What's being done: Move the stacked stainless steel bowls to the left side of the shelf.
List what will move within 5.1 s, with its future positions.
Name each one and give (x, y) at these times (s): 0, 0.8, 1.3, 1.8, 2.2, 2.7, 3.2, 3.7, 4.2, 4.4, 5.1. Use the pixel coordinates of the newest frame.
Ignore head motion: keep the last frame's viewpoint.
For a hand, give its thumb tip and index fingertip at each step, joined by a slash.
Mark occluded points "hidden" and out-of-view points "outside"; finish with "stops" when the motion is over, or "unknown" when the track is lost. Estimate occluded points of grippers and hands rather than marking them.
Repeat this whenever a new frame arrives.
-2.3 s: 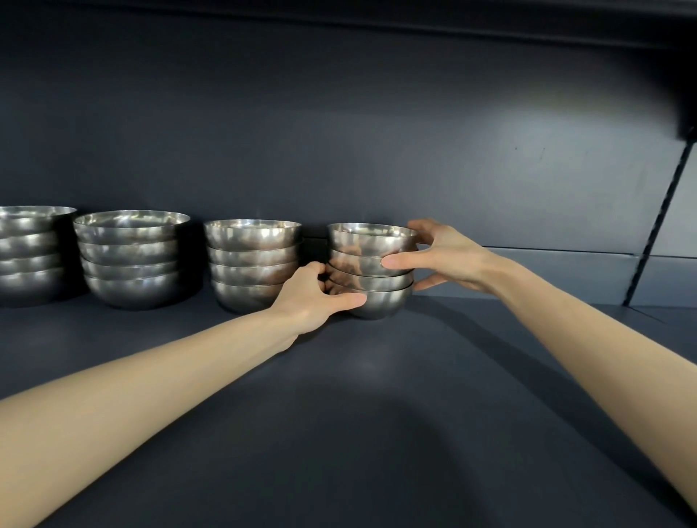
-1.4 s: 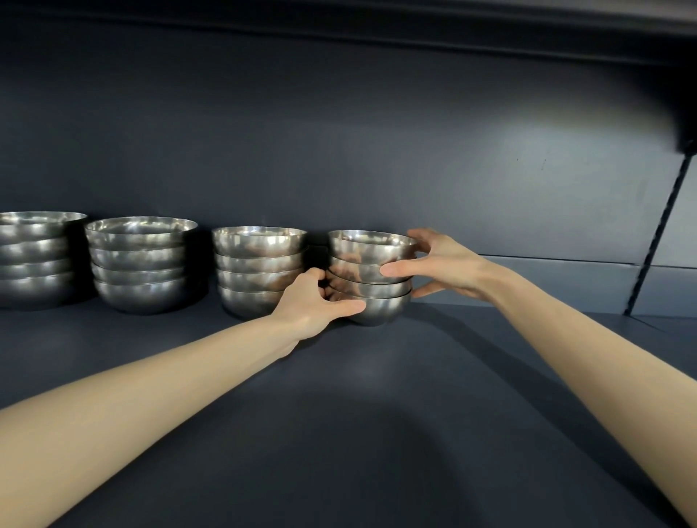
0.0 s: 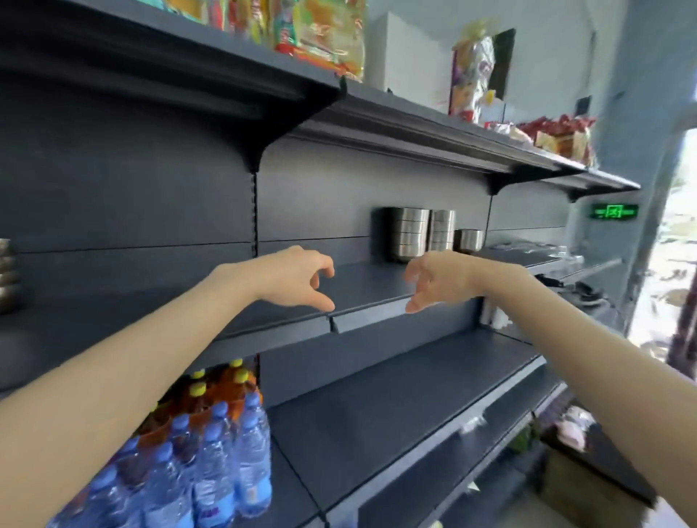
tall stack of four steel bowls: (408, 234) (408, 234) (408, 234) (408, 234) (409, 234) (408, 234) (410, 234) (420, 223) (420, 222) (414, 225) (321, 245)
left hand: (337, 306)/(333, 277) (485, 269)/(476, 254) (444, 258)/(434, 249) (426, 249)/(399, 236) (429, 245)/(391, 236) (423, 247)/(398, 241) (428, 248)/(403, 244) (435, 239)/(419, 232) (442, 243)/(416, 235) (439, 247)/(407, 238) (361, 291)/(328, 274)
right hand: (403, 307)/(404, 279) (521, 268)/(516, 252) (474, 250)/(467, 239) (433, 230)/(428, 215) (423, 221)/(418, 210) (419, 223)/(414, 214) (421, 222)/(416, 214) (435, 211)/(426, 203) (442, 208)/(425, 195) (443, 208)/(419, 194) (363, 215)/(324, 192)

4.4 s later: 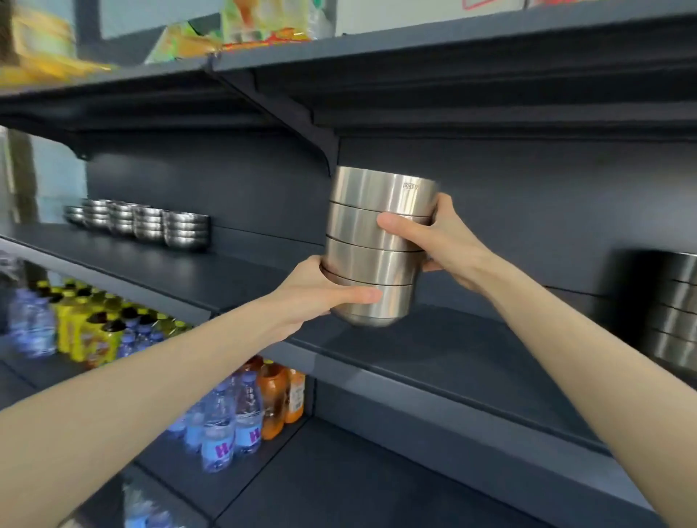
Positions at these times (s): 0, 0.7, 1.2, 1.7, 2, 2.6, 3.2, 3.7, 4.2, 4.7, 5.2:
tall stack of four steel bowls: (378, 246) (96, 218) (122, 203) (183, 215) (199, 222) (209, 226) (221, 227) stops
left hand: (382, 295)/(356, 265) (77, 265)/(71, 240) (104, 228)/(114, 219) (166, 235)/(171, 224) (181, 239)/(191, 230) (186, 242)/(204, 235) (202, 246)/(206, 242) (201, 247)/(207, 242) (199, 247)/(208, 242) (181, 232)/(190, 222) (171, 257)/(196, 241)
right hand: (379, 217)/(411, 196) (59, 187)/(132, 175) (102, 180)/(148, 175) (165, 197)/(204, 193) (181, 204)/(215, 200) (192, 209)/(225, 202) (202, 210)/(233, 203) (198, 209)/(234, 205) (197, 209)/(233, 207) (204, 215)/(228, 206) (202, 273)/(233, 259)

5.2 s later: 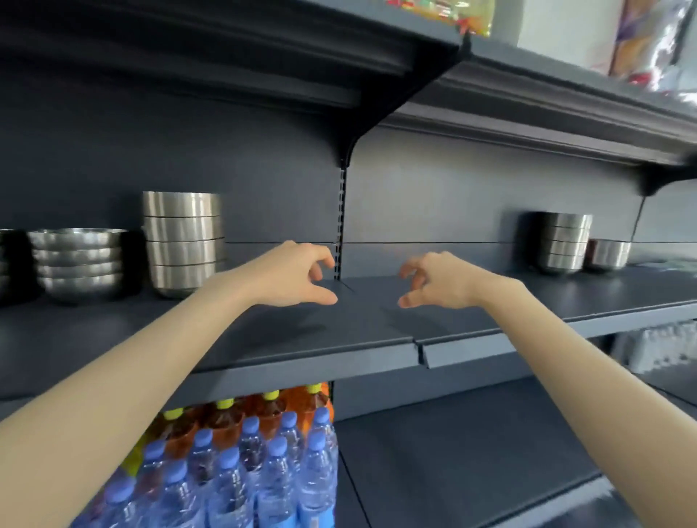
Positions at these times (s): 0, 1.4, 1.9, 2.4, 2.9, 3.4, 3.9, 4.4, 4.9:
tall stack of four steel bowls: (564, 243) (564, 243) (564, 243) (565, 243) (569, 242) (575, 226) (533, 239) (457, 249) (319, 236)
left hand: (340, 297)/(335, 267) (606, 264)/(593, 253) (579, 263)/(546, 242) (581, 261)/(537, 247) (582, 262)/(553, 250) (587, 251)/(560, 239) (554, 275)/(515, 257) (517, 292)/(402, 270) (351, 276)/(277, 259)
right hand: (395, 303)/(398, 277) (646, 268)/(642, 256) (595, 242)/(589, 230) (593, 239)/(567, 229) (596, 233)/(572, 227) (610, 218)/(575, 208) (570, 229)/(533, 215) (518, 234)/(443, 215) (356, 221)/(318, 201)

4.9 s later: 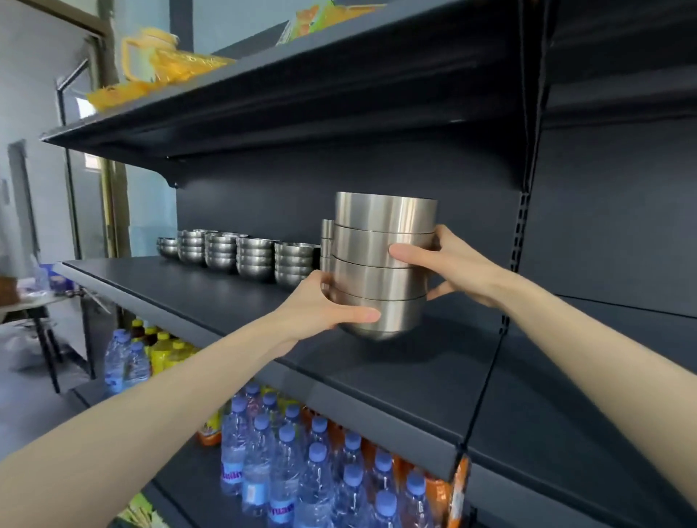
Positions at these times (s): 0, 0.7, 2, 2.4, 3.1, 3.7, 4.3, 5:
tall stack of four steel bowls: (381, 265) (400, 271) (407, 273) (407, 273) (405, 274) (405, 274) (405, 274) (396, 270)
left hand: (380, 314)/(346, 281) (382, 302)/(374, 283) (387, 300)/(360, 289) (386, 301)/(365, 293) (381, 298)/(363, 291) (382, 299)/(365, 293) (375, 296)/(367, 290) (693, 446)/(684, 384)
right hand: (389, 251)/(406, 229) (386, 257)/(423, 246) (397, 264)/(428, 253) (398, 263)/(431, 252) (394, 261)/(426, 250) (390, 260)/(426, 251) (394, 259)/(435, 247) outside

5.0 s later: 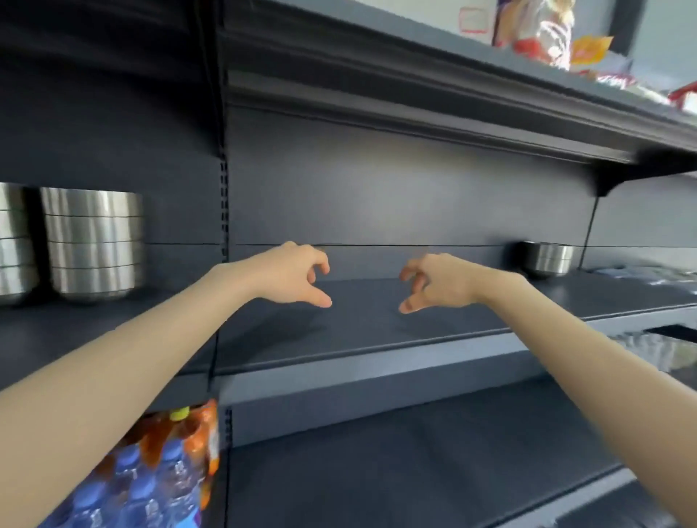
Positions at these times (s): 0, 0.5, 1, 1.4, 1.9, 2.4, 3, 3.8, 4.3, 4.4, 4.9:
short stack of two steel bowls: (548, 259) (548, 259) (548, 259) (548, 259) (548, 259) (551, 259) (544, 244) (423, 264) (273, 249) (253, 248) (201, 253)
left hand: (335, 302)/(329, 274) (596, 318)/(578, 293) (593, 279)/(581, 265) (570, 269)/(553, 255) (560, 268)/(523, 245) (561, 268)/(533, 258) (555, 254)/(530, 241) (452, 288)/(402, 266) (289, 271)/(245, 259) (259, 270)/(224, 261) (189, 273)/(171, 260)
right hand: (397, 308)/(399, 280) (667, 341)/(657, 312) (658, 288)/(654, 272) (609, 268)/(606, 255) (576, 249)/(569, 233) (574, 253)/(558, 251) (566, 237)/(559, 233) (471, 248)/(422, 230) (298, 233)/(279, 219) (276, 230)/(263, 219) (204, 238)/(207, 234)

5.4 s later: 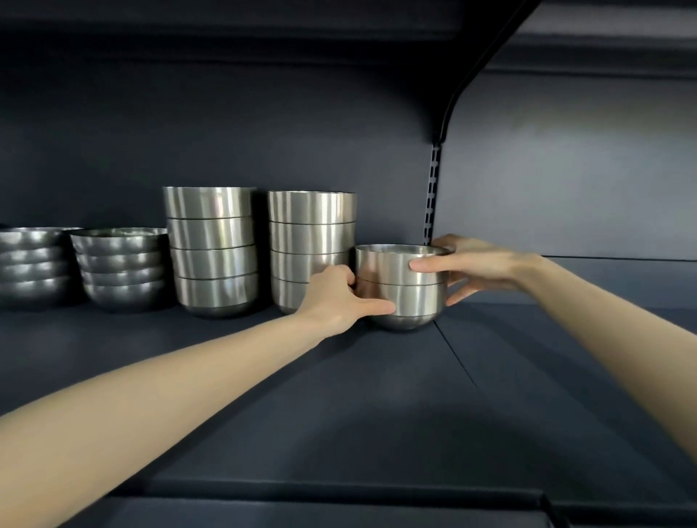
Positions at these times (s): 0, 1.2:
right hand: (413, 270)/(413, 257) (399, 269)/(406, 255)

